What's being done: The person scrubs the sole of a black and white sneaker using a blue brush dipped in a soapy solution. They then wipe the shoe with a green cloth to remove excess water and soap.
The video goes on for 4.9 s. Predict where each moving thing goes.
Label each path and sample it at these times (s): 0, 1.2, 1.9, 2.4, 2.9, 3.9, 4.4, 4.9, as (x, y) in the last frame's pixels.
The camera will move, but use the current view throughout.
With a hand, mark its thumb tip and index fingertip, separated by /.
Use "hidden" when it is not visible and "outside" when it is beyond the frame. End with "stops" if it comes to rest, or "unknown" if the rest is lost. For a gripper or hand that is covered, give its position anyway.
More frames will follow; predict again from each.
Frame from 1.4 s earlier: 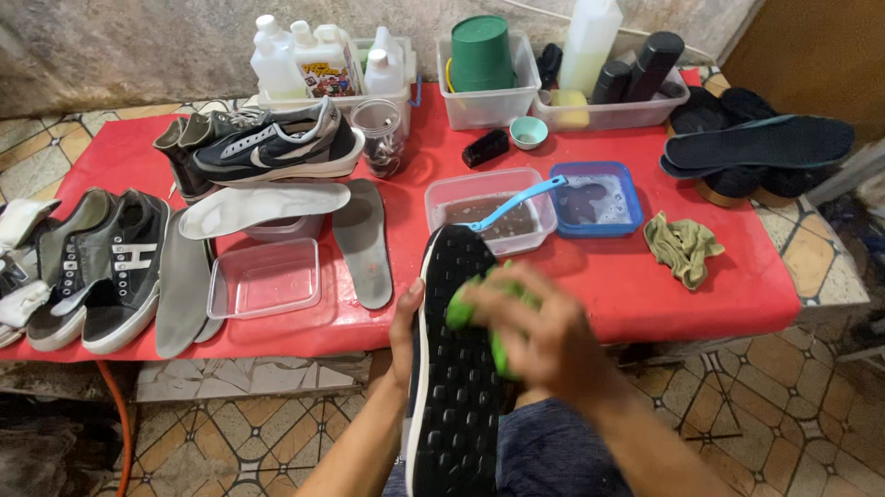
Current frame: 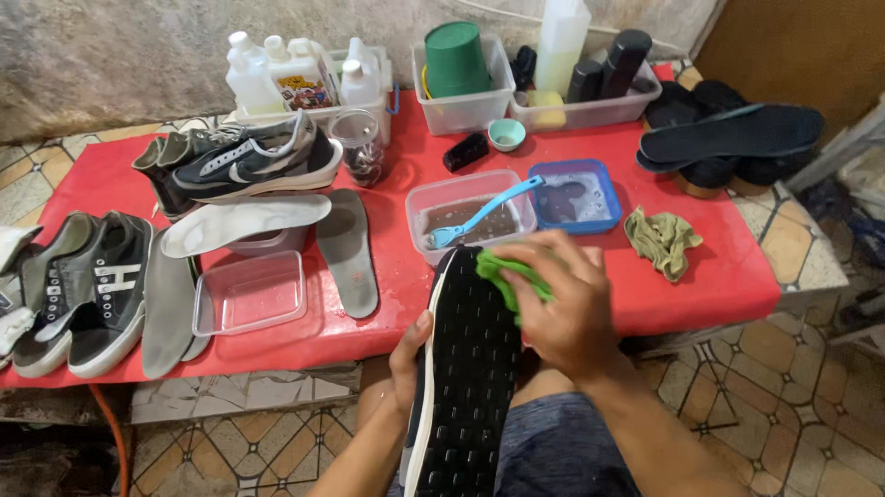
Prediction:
black and white sneaker: (465, 380) (423, 340) (391, 324) (386, 320) (361, 312) (393, 332) (411, 339) (411, 334)
bright green cloth: (512, 280) (520, 342) (510, 363) (493, 362) (519, 340) (544, 303) (490, 343) (498, 352)
left hand: (428, 313)/(485, 307) (369, 324)/(395, 311) (371, 332)/(403, 286) (354, 350)/(384, 328) (320, 339)/(355, 258) (354, 338)/(398, 292) (367, 344)/(400, 323) (368, 334)/(376, 332)
right hand: (501, 268)/(494, 255) (513, 339)/(492, 336) (524, 362)/(479, 349) (521, 371)/(466, 357) (533, 346)/(486, 329) (517, 315)/(524, 269) (468, 359)/(461, 347) (466, 381)/(462, 374)

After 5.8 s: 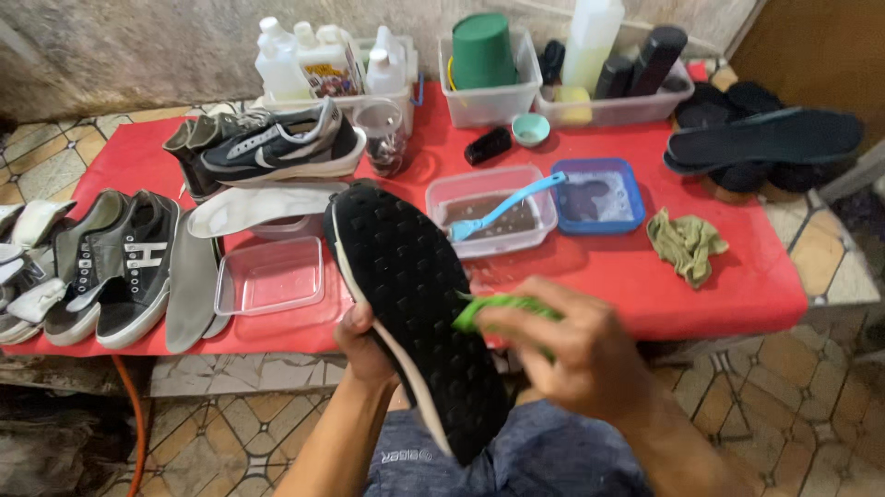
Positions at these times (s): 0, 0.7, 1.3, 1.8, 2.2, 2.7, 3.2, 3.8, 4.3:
black and white sneaker: (416, 315) (432, 316) (423, 306) (400, 323) (403, 311) (424, 312) (417, 287) (393, 299) (377, 292)
bright green cloth: (505, 312) (502, 376) (493, 362) (519, 329) (475, 338) (529, 347) (464, 391) (473, 343) (528, 319)
left hand: (368, 311)/(424, 238) (422, 336)/(450, 300) (393, 307)/(420, 298) (325, 278)/(404, 238) (346, 295)/(382, 262) (374, 295)/(417, 249) (389, 296)/(411, 264) (355, 299)/(394, 249) (310, 284)/(343, 219)
right hand: (514, 326)/(480, 319) (477, 391)/(474, 394) (481, 372)/(472, 363) (557, 320)/(507, 313) (470, 382)/(455, 365) (522, 359)/(517, 336) (486, 418)/(472, 408) (463, 364)/(462, 337) (529, 334)/(539, 323)

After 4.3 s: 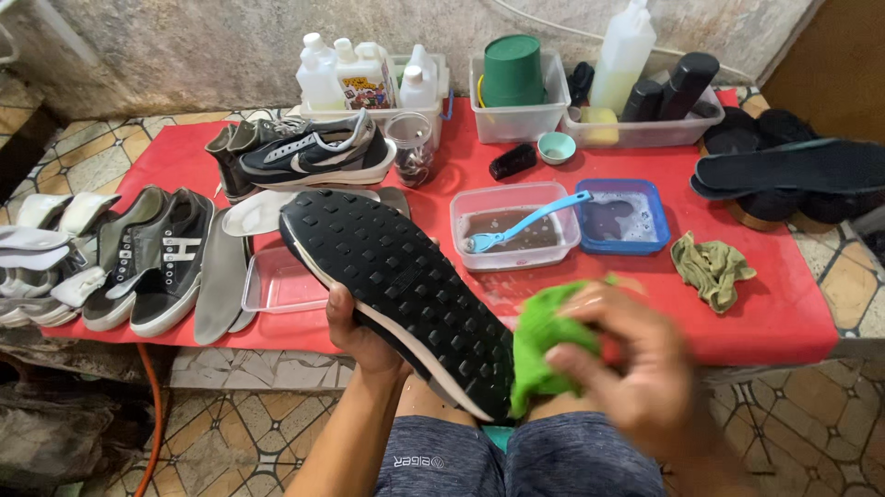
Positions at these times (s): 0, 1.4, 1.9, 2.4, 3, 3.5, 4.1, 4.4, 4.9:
black and white sneaker: (401, 301) (525, 300) (491, 305) (511, 321) (488, 329) (483, 330) (483, 346) (497, 335) (492, 323)
bright green cloth: (549, 335) (576, 287) (544, 324) (609, 315) (561, 314) (549, 333) (520, 352) (519, 382) (560, 328)
left hand: (339, 290)/(372, 230) (531, 452)/(536, 344) (462, 368)/(470, 236) (485, 364)/(481, 271) (505, 389)/(508, 286) (511, 387)/(512, 291) (513, 401)/(515, 296) (503, 390)/(508, 291) (498, 412)/(493, 266)
right hand: (550, 350)/(560, 340) (542, 319)/(566, 263) (530, 376)/(542, 338) (634, 310)/(641, 301) (533, 337)/(513, 333) (519, 360)/(503, 350) (539, 379)/(511, 371) (517, 416)/(496, 417) (510, 390)/(535, 281)

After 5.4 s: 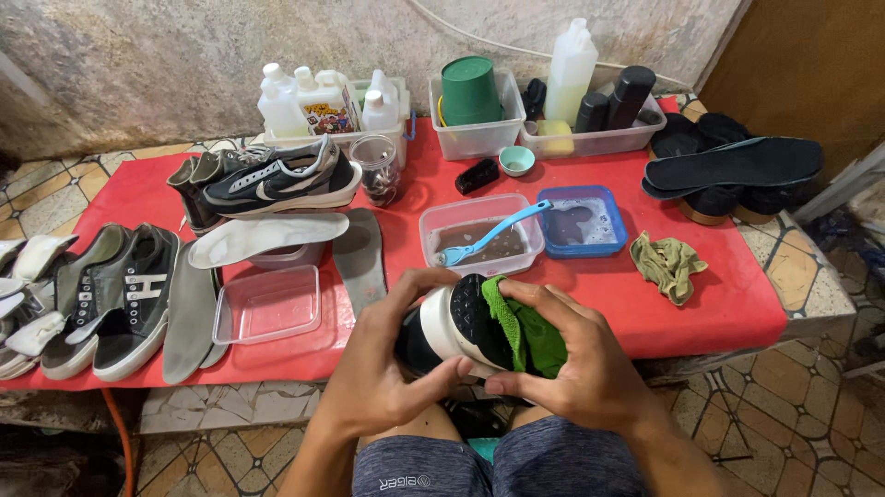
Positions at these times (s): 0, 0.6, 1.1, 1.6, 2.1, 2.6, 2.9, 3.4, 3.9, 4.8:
black and white sneaker: (463, 331) (458, 331) (450, 331) (454, 343) (455, 342) (455, 348) (462, 351) (462, 349) (463, 360) (466, 340)
bright green cloth: (526, 329) (507, 334) (515, 341) (496, 339) (516, 338) (503, 328) (511, 336) (514, 345) (503, 343) (499, 387)
left hand: (469, 361)/(462, 288) (432, 359)/(444, 277) (403, 353)/(423, 255) (422, 292)/(440, 296) (484, 400)/(470, 286) (485, 401)/(476, 298) (493, 397)/(481, 300) (491, 392)/(480, 297) (503, 410)/(489, 303) (491, 393)/(482, 298)
right hand: (486, 388)/(497, 285) (464, 383)/(488, 301) (467, 393)/(496, 302) (469, 391)/(481, 318) (494, 397)/(495, 321) (516, 364)/(485, 350) (526, 344)/(489, 334) (515, 344)/(501, 334) (516, 344)/(494, 341) (507, 382)/(476, 393)

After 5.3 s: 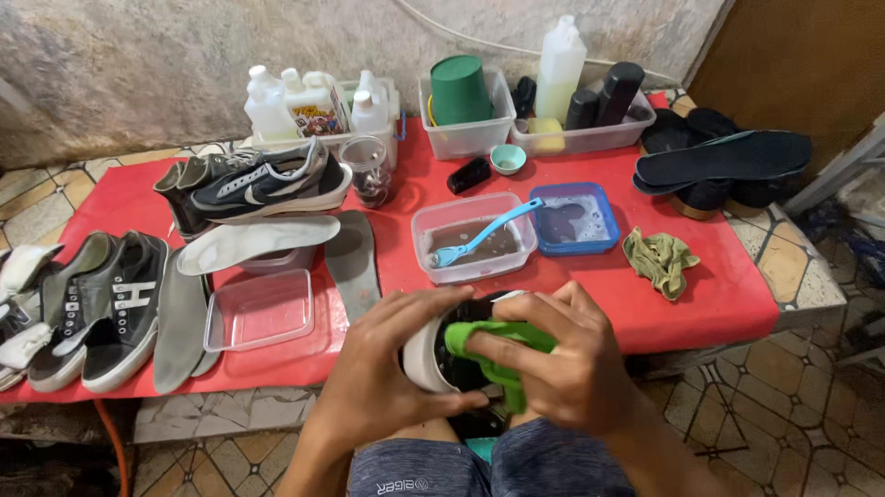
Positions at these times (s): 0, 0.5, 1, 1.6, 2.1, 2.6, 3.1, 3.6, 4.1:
black and white sneaker: (449, 352) (450, 353) (461, 358) (461, 361) (457, 379) (464, 368) (456, 359) (462, 356) (463, 372)
bright green cloth: (501, 348) (502, 360) (524, 341) (520, 351) (496, 342) (533, 388) (494, 385) (489, 400) (517, 357)
left hand: (487, 406)/(469, 295) (488, 409)/(470, 299) (489, 418)/(474, 304) (489, 414)/(476, 306) (489, 436)/(483, 325) (493, 435)/(484, 319) (487, 432)/(480, 314) (486, 427)/(484, 315) (493, 427)/(481, 323)
right hand: (507, 342)/(466, 337) (520, 336)/(488, 322) (525, 312)/(528, 292) (517, 339)/(499, 331) (490, 358)/(489, 349) (514, 378)/(518, 377) (498, 399)/(466, 403) (503, 411)/(460, 408) (506, 344)/(483, 332)

